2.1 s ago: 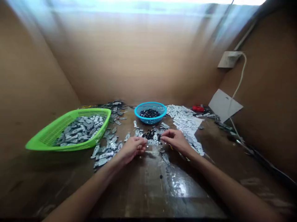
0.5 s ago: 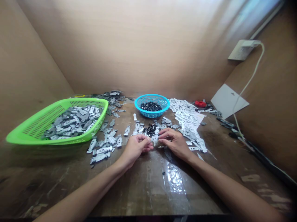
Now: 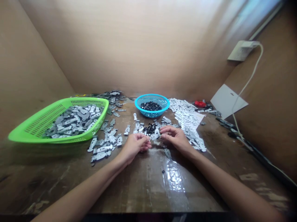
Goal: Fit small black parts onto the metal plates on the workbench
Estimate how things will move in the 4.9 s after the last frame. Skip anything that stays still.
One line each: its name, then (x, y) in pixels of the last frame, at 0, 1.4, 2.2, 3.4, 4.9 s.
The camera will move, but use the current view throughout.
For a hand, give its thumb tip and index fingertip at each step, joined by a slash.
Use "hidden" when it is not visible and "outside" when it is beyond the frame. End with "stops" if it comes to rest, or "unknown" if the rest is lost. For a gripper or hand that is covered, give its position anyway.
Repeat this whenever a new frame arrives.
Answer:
right hand: (164, 137)/(161, 134) (163, 139)/(161, 134) (166, 133)/(163, 131) (157, 142)/(154, 140) (163, 138)/(162, 136)

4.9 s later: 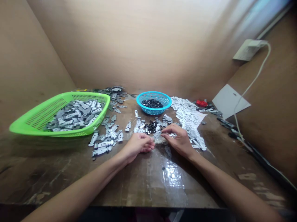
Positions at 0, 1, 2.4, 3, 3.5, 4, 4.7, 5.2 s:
grey metal plate: (158, 139) (158, 138) (152, 128) (156, 134) (158, 139) (156, 138) (154, 134) (154, 135)
left hand: (155, 139)/(153, 143) (154, 137)/(152, 140) (148, 131)/(146, 132) (152, 135)/(150, 138) (155, 139)/(152, 143) (153, 138)/(151, 142) (151, 136)/(149, 140) (151, 136)/(149, 140)
right hand: (165, 135)/(164, 134) (165, 137)/(162, 136) (181, 121)/(179, 120) (174, 127)/(173, 125) (168, 135)/(167, 133) (163, 140)/(162, 138) (165, 132)/(163, 132) (171, 127)/(168, 125)

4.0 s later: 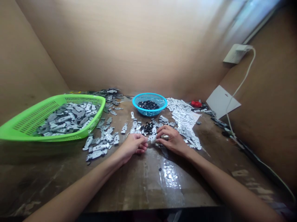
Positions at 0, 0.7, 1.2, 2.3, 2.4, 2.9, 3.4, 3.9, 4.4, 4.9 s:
right hand: (159, 141)/(158, 139) (161, 133)/(159, 133) (167, 128)/(164, 126) (162, 132)/(161, 132) (160, 135)/(160, 133) (157, 137)/(156, 135) (165, 132)/(164, 132) (155, 140)/(156, 140) (154, 146)/(152, 143) (175, 123)/(172, 121)

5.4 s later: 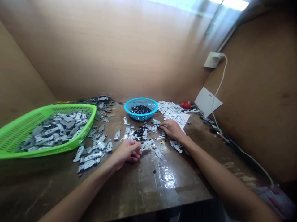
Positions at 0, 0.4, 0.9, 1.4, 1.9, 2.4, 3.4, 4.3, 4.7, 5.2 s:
grey metal plate: (147, 145) (148, 146) (148, 146) (144, 141) (148, 149) (148, 153) (147, 151) (148, 151) (146, 148) (145, 146)
bunch of white metal plates: hidden hidden hidden hidden hidden (173, 120) (176, 117) (164, 131) (162, 139) (162, 139)
left hand: (143, 145)/(141, 149) (143, 147)/(142, 151) (144, 147)/(142, 151) (140, 143)/(138, 146) (143, 149)/(142, 152) (142, 154)/(143, 156) (143, 151)/(141, 154) (143, 150)/(142, 153) (142, 148)/(141, 151) (141, 146)/(139, 149)
right hand: (162, 127)/(161, 126) (161, 126)/(155, 120) (160, 130)/(156, 126) (159, 136)/(157, 136) (161, 133)/(158, 133) (136, 130)/(133, 130) (176, 115)/(176, 115) (161, 129)/(159, 125) (158, 131)/(154, 128) (164, 125)/(161, 123)

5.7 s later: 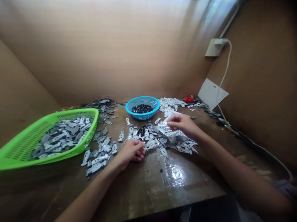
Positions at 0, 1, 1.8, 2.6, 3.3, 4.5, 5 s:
grey metal plate: (151, 145) (151, 146) (149, 146) (150, 149) (148, 148) (145, 151) hidden
thin white metal plate: (165, 123) (151, 142) (149, 142) (150, 147) (148, 146) (145, 149) hidden
left hand: (147, 145)/(145, 149) (147, 145)/(146, 150) (145, 143)/(143, 149) (150, 147)/(151, 150) (151, 149)/(151, 149) (150, 151)/(151, 152) (115, 127)/(115, 128)
right hand: (169, 124)/(168, 124) (156, 139)/(157, 138) (157, 138)/(156, 143) (154, 143)/(154, 148) (153, 142)/(155, 149) (152, 147)/(157, 151) (156, 137)/(153, 130)

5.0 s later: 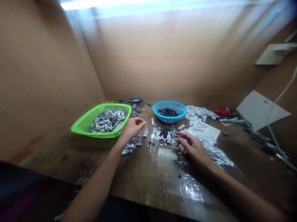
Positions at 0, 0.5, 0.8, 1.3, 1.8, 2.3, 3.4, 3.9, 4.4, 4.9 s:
grey metal plate: hidden (159, 130) (176, 141) (169, 140) (173, 145) (173, 147) (170, 142) (167, 138) (168, 140) (170, 144)
left hand: (146, 122)/(145, 123) (157, 135)/(160, 134) (174, 148)/(173, 142) (166, 140)/(163, 143) (170, 145)/(166, 149) (170, 145)/(167, 150) (168, 143)/(165, 147) (165, 139)/(162, 143) (166, 140)/(162, 143) (168, 144)/(165, 148)
right hand: (180, 140)/(177, 134) (184, 136)/(181, 133) (181, 142)/(179, 137) (181, 144)/(178, 145) (181, 142)/(180, 142) (180, 142)/(178, 141) (183, 144)/(181, 144) (187, 140)/(183, 140) (182, 141)/(181, 140) (189, 140)/(185, 139)

